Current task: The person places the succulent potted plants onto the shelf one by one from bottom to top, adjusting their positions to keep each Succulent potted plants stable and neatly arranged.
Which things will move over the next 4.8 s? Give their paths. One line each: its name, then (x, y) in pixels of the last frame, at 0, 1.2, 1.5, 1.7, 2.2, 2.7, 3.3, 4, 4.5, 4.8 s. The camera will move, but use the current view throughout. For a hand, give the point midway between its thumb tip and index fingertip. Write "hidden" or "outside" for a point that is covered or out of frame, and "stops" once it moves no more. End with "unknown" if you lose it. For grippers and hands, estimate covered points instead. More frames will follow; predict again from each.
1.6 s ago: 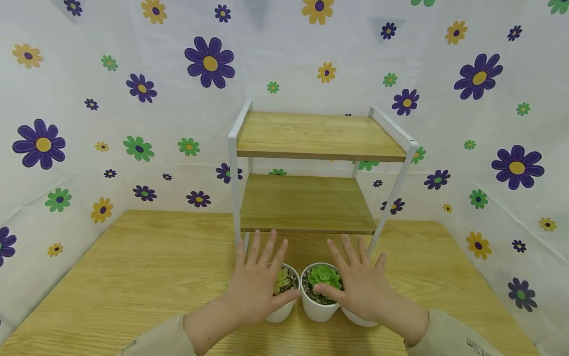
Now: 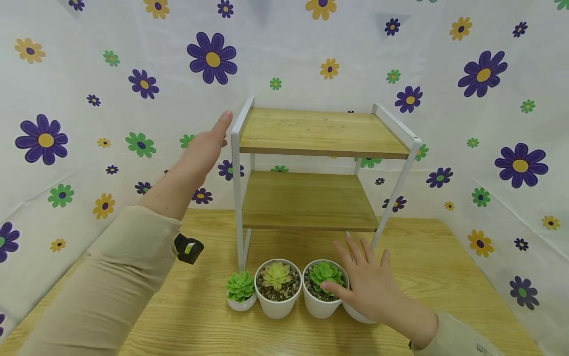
reddish succulent in round white pot: (359, 309) (359, 309) (359, 309) (359, 309) (367, 290) (367, 291) (375, 286) (380, 273) (366, 241) (347, 220)
left hand: (223, 126) (238, 124) stops
right hand: (317, 256) (353, 257) (362, 269) (362, 274) (358, 280) (358, 281) (368, 275) (371, 262) (357, 231) (340, 211)

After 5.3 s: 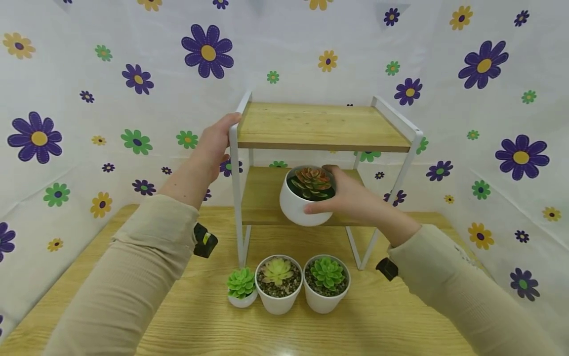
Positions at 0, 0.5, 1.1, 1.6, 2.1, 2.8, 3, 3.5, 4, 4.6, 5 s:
reddish succulent in round white pot: (308, 195) (286, 188) (279, 188) stops
right hand: (303, 185) (281, 178) (275, 178) (278, 177) (290, 175) (326, 202) (336, 216) (348, 248) (342, 264) (330, 271) (326, 272)

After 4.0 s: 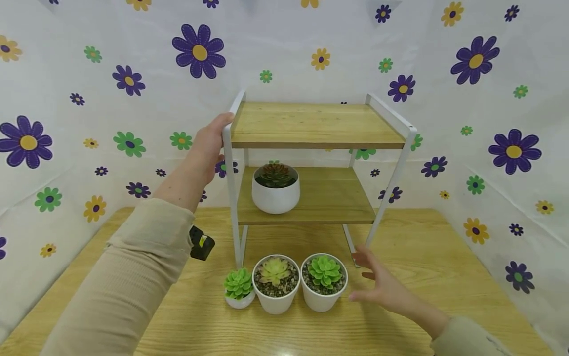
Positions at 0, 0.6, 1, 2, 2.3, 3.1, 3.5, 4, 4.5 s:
green succulent in tall white pot: (324, 282) (324, 282) (323, 281) (325, 280) (332, 278) (343, 266) (353, 248) (353, 224) (346, 191)
right hand: (339, 262) (327, 270) (323, 270) (319, 271) (325, 269) (336, 259) (344, 240) (344, 215) (340, 184)

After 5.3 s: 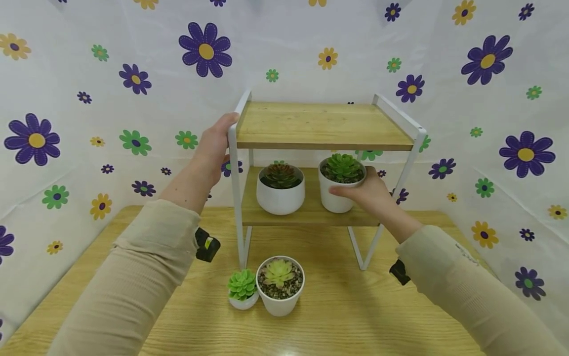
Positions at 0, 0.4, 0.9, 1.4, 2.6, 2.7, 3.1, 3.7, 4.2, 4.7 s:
right hand: (336, 176) (337, 177) (338, 177) (340, 186) (317, 243) (313, 248) (302, 262) (288, 270) (283, 269) (275, 273)

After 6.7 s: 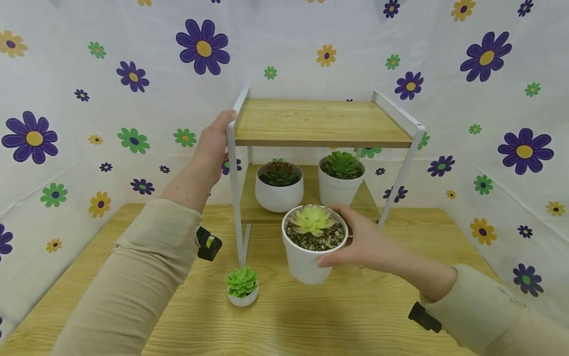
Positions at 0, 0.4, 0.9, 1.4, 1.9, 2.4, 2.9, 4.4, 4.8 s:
yellow-green succulent in tall white pot: (313, 243) (318, 206) (310, 132) (289, 90) (282, 82) (281, 92) stops
right hand: (308, 229) (315, 194) (307, 120) (284, 83) (275, 76) (273, 84) (273, 85) (279, 252) (267, 272)

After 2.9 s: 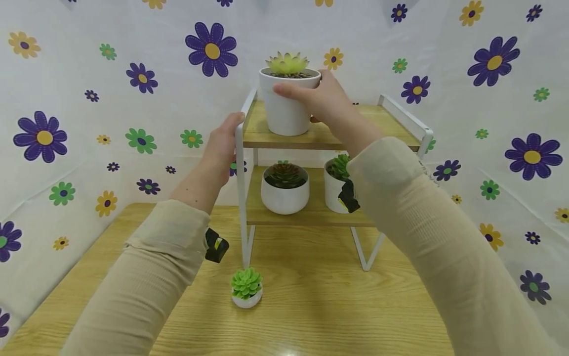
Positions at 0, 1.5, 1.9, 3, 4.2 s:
small green succulent in tiny white pot: (247, 288) (247, 288) (247, 288) (247, 288) (300, 273)
right hand: (281, 87) (284, 253) (271, 274) (241, 283) (291, 270)

